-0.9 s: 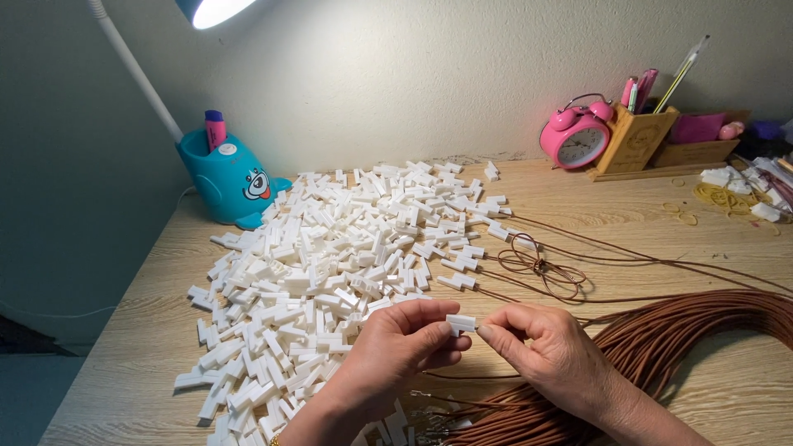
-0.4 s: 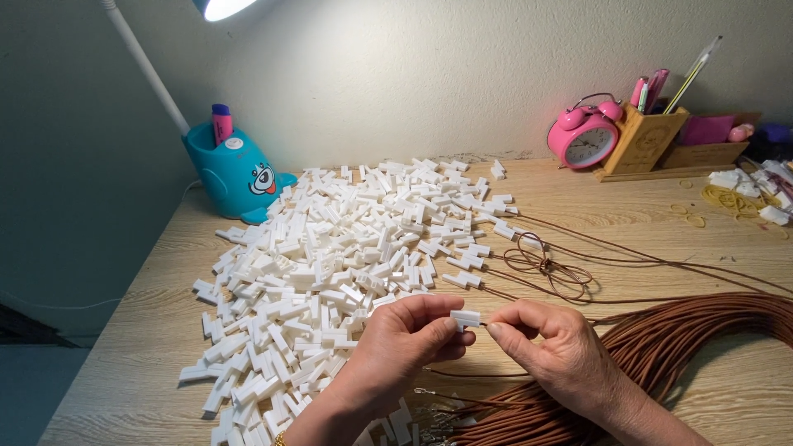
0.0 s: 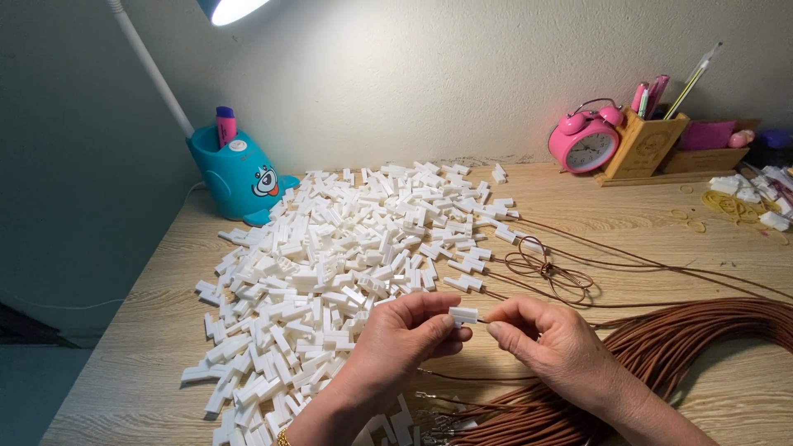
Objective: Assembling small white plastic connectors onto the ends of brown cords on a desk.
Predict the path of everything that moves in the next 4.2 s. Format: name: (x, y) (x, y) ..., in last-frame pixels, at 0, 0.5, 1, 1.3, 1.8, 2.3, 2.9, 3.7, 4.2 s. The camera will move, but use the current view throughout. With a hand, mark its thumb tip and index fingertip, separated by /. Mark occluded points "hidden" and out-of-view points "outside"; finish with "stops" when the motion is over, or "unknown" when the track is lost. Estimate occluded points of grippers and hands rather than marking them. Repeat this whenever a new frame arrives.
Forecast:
white plastic connector: (463, 315) (458, 281) stops
brown cord with metal tip: (483, 321) (496, 298) (483, 305) (483, 305) (483, 305) (483, 305) (483, 305) hidden hidden
brown cord with metal tip: (473, 379) (473, 379) (483, 377) (482, 362) (463, 350) (475, 310) (485, 306) (496, 300) (489, 301)
left hand: (453, 318)/(459, 302) (438, 335)/(447, 317) (432, 359)/(437, 374) (441, 335)/(434, 351) (445, 337)/(444, 321) (414, 309)/(420, 301) (423, 319)/(420, 325) (430, 287)/(445, 266) (445, 314)/(451, 283)
right hand: (491, 329)/(486, 329) (516, 291)/(512, 282) (523, 364)/(527, 343) (532, 330)/(534, 317) (470, 347)/(461, 355) (485, 316)/(485, 331) (498, 313)/(500, 319) (504, 305)/(498, 308) (501, 309)/(497, 310)

